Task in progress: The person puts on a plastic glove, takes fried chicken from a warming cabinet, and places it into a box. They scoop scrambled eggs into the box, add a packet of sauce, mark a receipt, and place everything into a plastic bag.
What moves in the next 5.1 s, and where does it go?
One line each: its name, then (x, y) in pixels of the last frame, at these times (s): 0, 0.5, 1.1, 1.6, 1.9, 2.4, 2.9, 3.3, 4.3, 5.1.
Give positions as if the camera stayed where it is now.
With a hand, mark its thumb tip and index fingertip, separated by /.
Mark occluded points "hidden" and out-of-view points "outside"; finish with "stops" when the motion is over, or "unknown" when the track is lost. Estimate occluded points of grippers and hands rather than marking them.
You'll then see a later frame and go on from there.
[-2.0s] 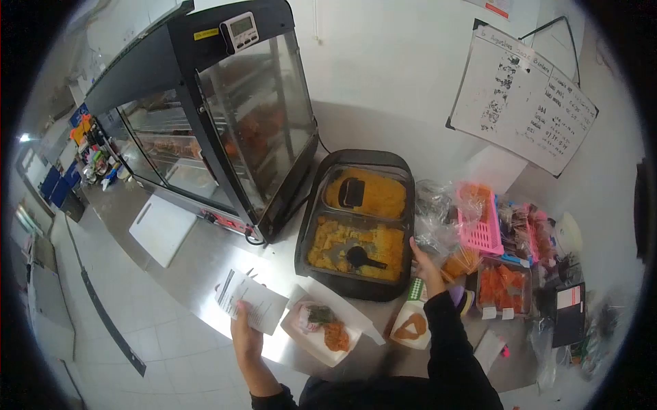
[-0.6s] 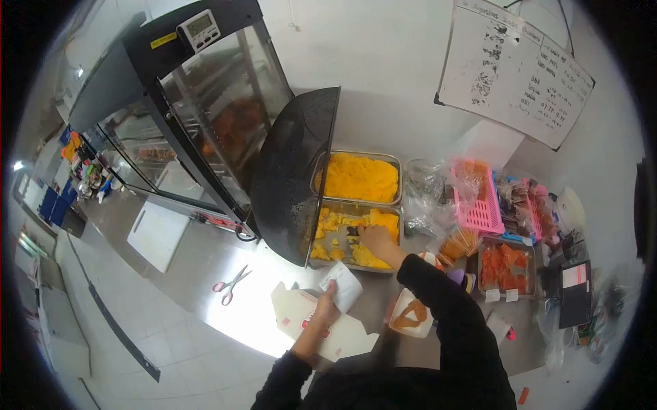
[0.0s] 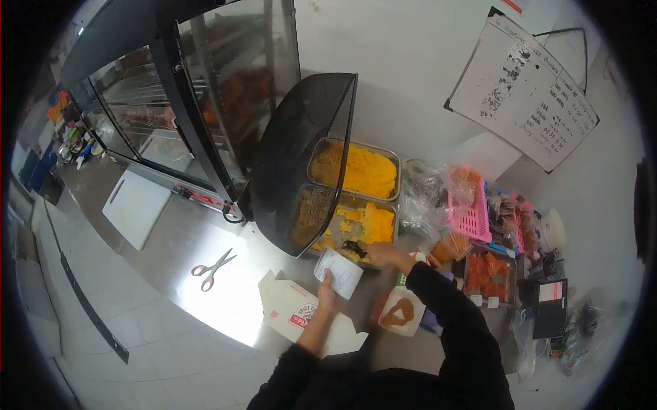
white paper receipt: (338, 273) (330, 275) (333, 268) (292, 311) (307, 341) (290, 286) (262, 300) (244, 318) (281, 287) (480, 304)
black serving scoop: (353, 247) (347, 227) (353, 247) (353, 232) (368, 242) (361, 327) (337, 298) (305, 292) (358, 226) (358, 226)
large takeaway box with red logo: (310, 318) (310, 318) (310, 318) (320, 322) (308, 313) (318, 311) (316, 310) (316, 310) (330, 312) (336, 308)
portion of scrambled egg: hidden (335, 231) (340, 230) (345, 230) (360, 236) (353, 321) (330, 293) (294, 283) (320, 299) (320, 299)
left hand: (326, 267)/(337, 262) (317, 270)/(328, 264) (322, 265)/(331, 257) (269, 307)/(290, 289) (303, 336)/(302, 328) (295, 296)/(292, 286) (270, 304)/(264, 294) (243, 324)/(246, 311) (293, 293)/(296, 286) (486, 314)/(471, 294)
right hand: (368, 258)/(360, 242) (354, 235)/(348, 227) (371, 251)/(356, 241) (369, 235)/(363, 236) (385, 248)/(387, 251) (389, 338)/(389, 338) (343, 322)/(339, 304) (318, 323)/(312, 297) (395, 250)/(403, 233) (531, 241)/(535, 237)

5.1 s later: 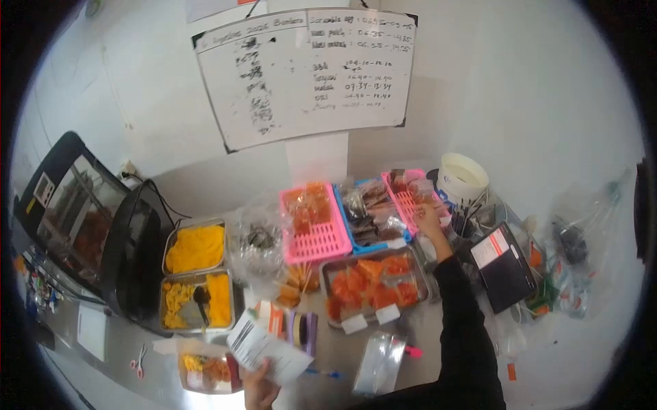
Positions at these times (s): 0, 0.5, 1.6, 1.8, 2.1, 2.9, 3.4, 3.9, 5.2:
white paper receipt: (267, 350) hidden outside outside (265, 409) (265, 404) stops
sauce packets: hidden hidden (214, 351) (191, 351) stops
blue pen: (322, 372) (322, 372) (322, 372) (322, 372) (322, 372) outside outside outside outside

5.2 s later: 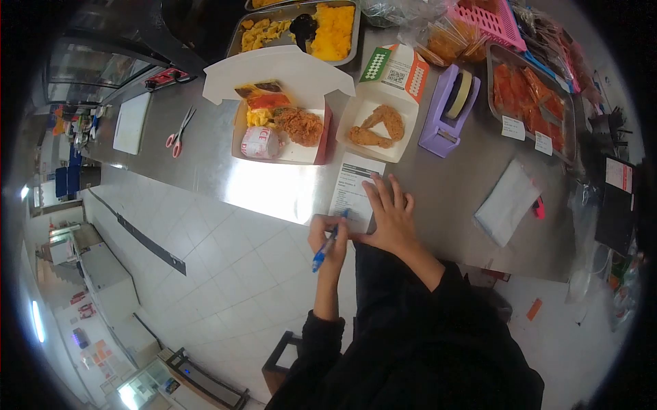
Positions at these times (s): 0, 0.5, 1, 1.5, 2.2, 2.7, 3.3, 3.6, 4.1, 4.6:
large takeaway box with red logo: (281, 129) (281, 129) (281, 129) (281, 129) (280, 118) (266, 129) (264, 127) (261, 134) (252, 131) (280, 167)
blue pen: (330, 241) (329, 234) (325, 227) (332, 213) (327, 208) stops
left hand: (340, 218)/(336, 224) (338, 212)/(333, 218) (335, 204)/(332, 211) (339, 195)/(332, 192) (225, 89)/(230, 89) (222, 124)/(223, 113) (229, 130)/(230, 110) (228, 160)/(229, 131) (226, 149)/(232, 128) (239, 129)/(252, 110)
right hand: (354, 235)/(369, 183) (354, 237)/(369, 183) (353, 238)/(372, 181) (356, 243)/(371, 193) (311, 79)/(321, 66) (302, 134)/(290, 113) (292, 139)/(301, 111) (277, 177)/(288, 138) (267, 181)/(268, 131) (305, 213)/(316, 149)

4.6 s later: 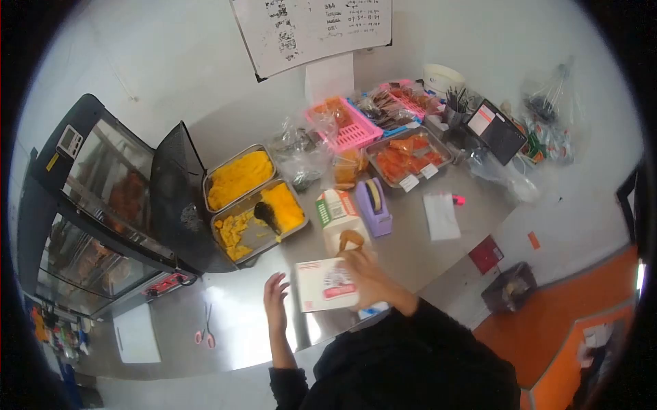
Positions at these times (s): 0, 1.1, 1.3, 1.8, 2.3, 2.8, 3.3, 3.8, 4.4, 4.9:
large takeaway box with red logo: (327, 284) (439, 218) (439, 218) (433, 224) (456, 220) stops
small takeaway box with orange and green print: (345, 231) (345, 231) (345, 231) (347, 232) (408, 226) (439, 219) (434, 230) (444, 230) (444, 228) (454, 224)
left hand: (282, 285)/(279, 273) (412, 243)/(410, 246) (422, 244)/(420, 251) (345, 240)/(337, 239) (390, 239)/(389, 236) (431, 196)/(424, 178) (426, 243)/(425, 226) (453, 251)/(446, 229) (445, 247)/(449, 231) (392, 216)/(390, 219)
right hand: (353, 302)/(339, 263) (430, 247)/(442, 217) (429, 248)/(441, 217) (433, 253)/(439, 216) (445, 197)/(440, 185) (457, 193)/(455, 174) (450, 238)/(454, 218) (457, 242)/(467, 225) (462, 253)/(478, 219) (454, 247)/(467, 219)

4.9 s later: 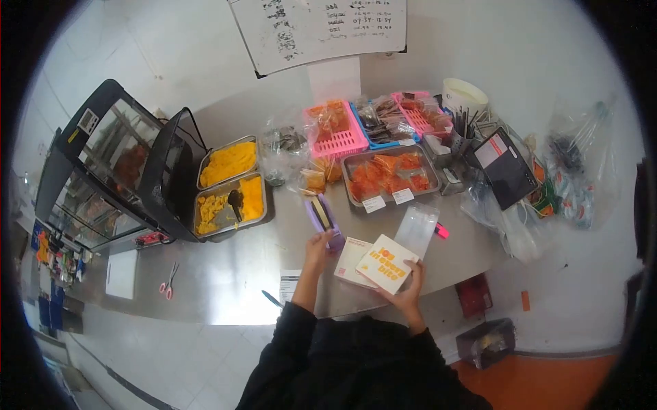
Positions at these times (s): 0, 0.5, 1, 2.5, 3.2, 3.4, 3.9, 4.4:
white paper receipt: (291, 287) (291, 287) (293, 295) (369, 267) (442, 273) (476, 249) (485, 220) (485, 220)
large takeaway box with red logo: (361, 263) (368, 265) (362, 265) (362, 265) (428, 269) (462, 251) (469, 230) (469, 230)
small takeaway box with orange and green print: (388, 263) (397, 256) (385, 259) (372, 266) (438, 276) (471, 254) (480, 227) (480, 227)
left hand: (331, 234)/(333, 236) (346, 260)/(343, 246) (302, 278)/(286, 256) (353, 260)/(343, 226) (424, 276)/(419, 248) (464, 260)/(451, 234) (523, 236)/(523, 223) (499, 195)/(497, 193)
right hand: (380, 288)/(408, 262) (391, 274)/(416, 257) (380, 282)/(399, 259) (372, 274)/(379, 251) (444, 280)/(460, 268) (479, 253)/(488, 242) (548, 235)/(546, 233) (553, 236)/(553, 235)

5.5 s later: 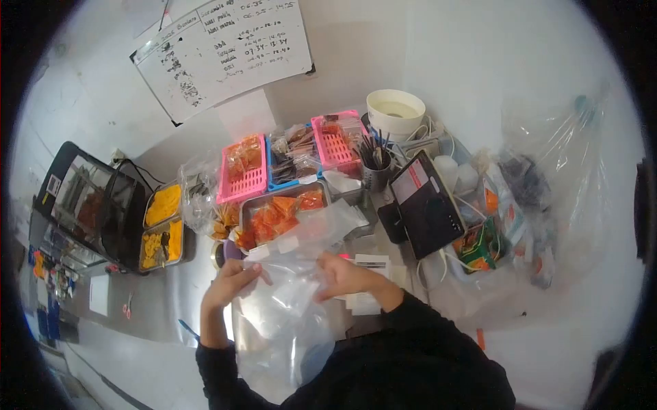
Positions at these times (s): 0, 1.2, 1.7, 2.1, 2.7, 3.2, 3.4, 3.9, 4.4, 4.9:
small takeaway box with orange and green print: (374, 284) (374, 284) (374, 284) (374, 284) (374, 284) (374, 284) (374, 284) (374, 284) (374, 284) (355, 253)
clear plastic carrier bag: (287, 307) (256, 287) (265, 329) (275, 309) (289, 323) (298, 314) (292, 306) (266, 304) (273, 304) (273, 304)
left hand: (258, 267)/(264, 280) (247, 291)/(238, 267) (228, 315)/(229, 306) (285, 357)/(285, 345) (273, 351)/(278, 331) (291, 323)/(296, 312) (289, 310)/(288, 297) (270, 307)/(278, 304) (316, 303)/(322, 290) (355, 266)/(342, 240)
right hand: (320, 296)/(304, 263) (251, 309)/(249, 299) (287, 342)/(281, 334) (273, 309)/(268, 296) (308, 324)/(310, 320) (340, 183)/(338, 177) (343, 179)/(342, 169) (277, 316)/(273, 307) (396, 283)/(408, 271) (381, 275)/(389, 261)

